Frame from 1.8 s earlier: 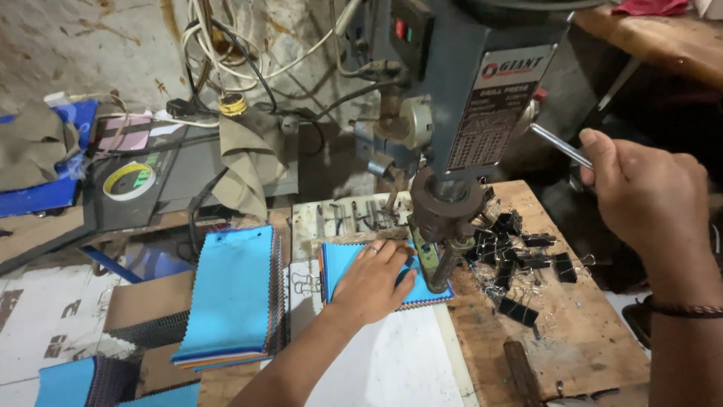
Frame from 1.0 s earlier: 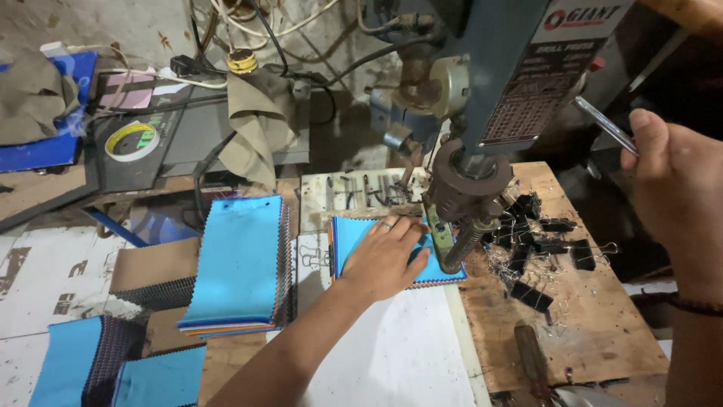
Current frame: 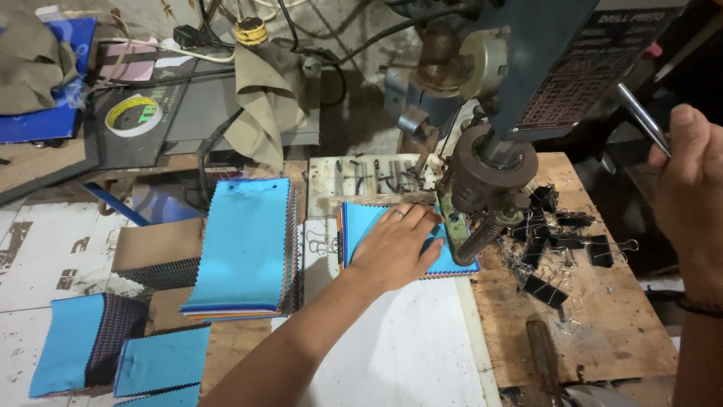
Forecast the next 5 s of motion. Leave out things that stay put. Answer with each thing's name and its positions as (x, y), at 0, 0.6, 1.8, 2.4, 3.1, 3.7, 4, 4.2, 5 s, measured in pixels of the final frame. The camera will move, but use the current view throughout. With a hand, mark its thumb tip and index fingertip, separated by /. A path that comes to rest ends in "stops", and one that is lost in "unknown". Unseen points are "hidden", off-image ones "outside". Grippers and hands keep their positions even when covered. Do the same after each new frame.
drill press feed lever with red knobs: (642, 118) (639, 119) (629, 120) (625, 120) (621, 121) stops
right hand: (689, 112)/(658, 158) (678, 113)/(653, 173) (669, 120)/(631, 171) (663, 123)/(624, 169) (658, 123)/(616, 166) (652, 123)/(611, 165) (651, 123)/(610, 166) (647, 122)/(613, 170) (642, 124)/(607, 167)

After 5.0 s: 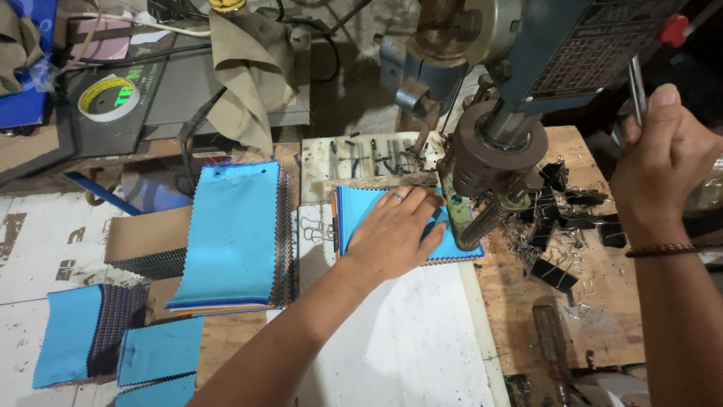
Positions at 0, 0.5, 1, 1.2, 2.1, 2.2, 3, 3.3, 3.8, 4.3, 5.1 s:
drill press feed lever with red knobs: (637, 87) (636, 88) (635, 89) (634, 88) (629, 89) (628, 91) (633, 64) (636, 49) (637, 47) (634, 52) (636, 55)
right hand: (669, 89)/(624, 140) (663, 90)/(621, 137) (664, 90)/(619, 135) (659, 93)/(619, 137) (656, 92)/(611, 138) (658, 91)/(611, 139) (650, 93)/(616, 153) (650, 91)/(623, 155) (637, 97)/(618, 148) stops

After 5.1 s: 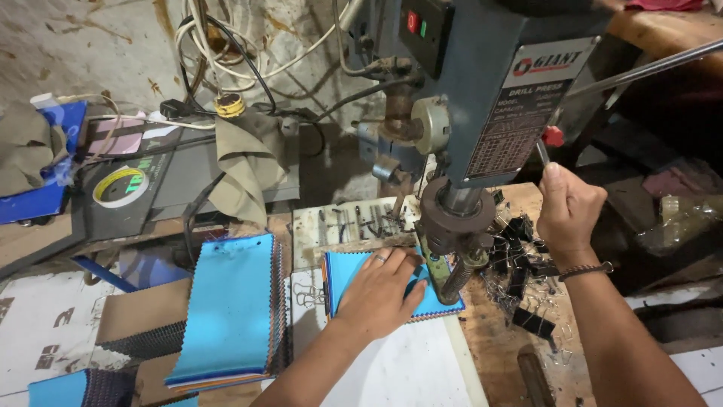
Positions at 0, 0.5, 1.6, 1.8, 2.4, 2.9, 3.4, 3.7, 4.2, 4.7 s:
blue-topped fabric swatch stack: (393, 285) (392, 283) (392, 288) (392, 287) (386, 284) (385, 284) (382, 302) outside outside outside
drill press feed lever with red knobs: (547, 138) (545, 145) (603, 146) (565, 129) (551, 127) stops
brown-handled screwdriver: (537, 383) (537, 383) (537, 383) (537, 383) (537, 383) (537, 383) outside (610, 398) outside outside
left hand: (424, 281)/(417, 264) (424, 282)/(418, 261) (423, 284)/(418, 264) (423, 284)/(419, 263) (420, 282)/(416, 261) (373, 312)/(393, 289) (383, 331)/(401, 315) outside outside/(415, 390) outside/(401, 384)
right hand: (555, 165)/(552, 208) (540, 168)/(553, 205) (622, 148)/(641, 192) (621, 22)/outside (596, 116)/(615, 69) (536, 405)/(544, 358) outside/(556, 352) (598, 403)/(622, 325) (507, 406)/(539, 354) outside/(486, 391)

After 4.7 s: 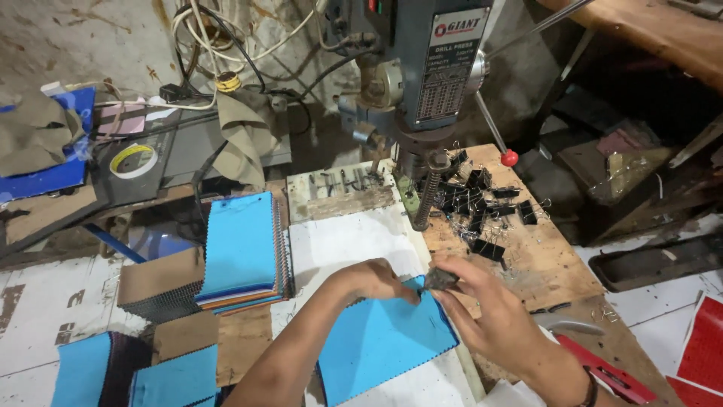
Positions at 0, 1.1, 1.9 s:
brown-handled screwdriver: (438, 280) (514, 272) (498, 353)
left hand: (420, 300)/(385, 285) (415, 291)/(406, 290) (412, 299)/(384, 292)
right hand: (437, 301)/(439, 261) (509, 274)/(521, 218) (415, 284)/(405, 277)

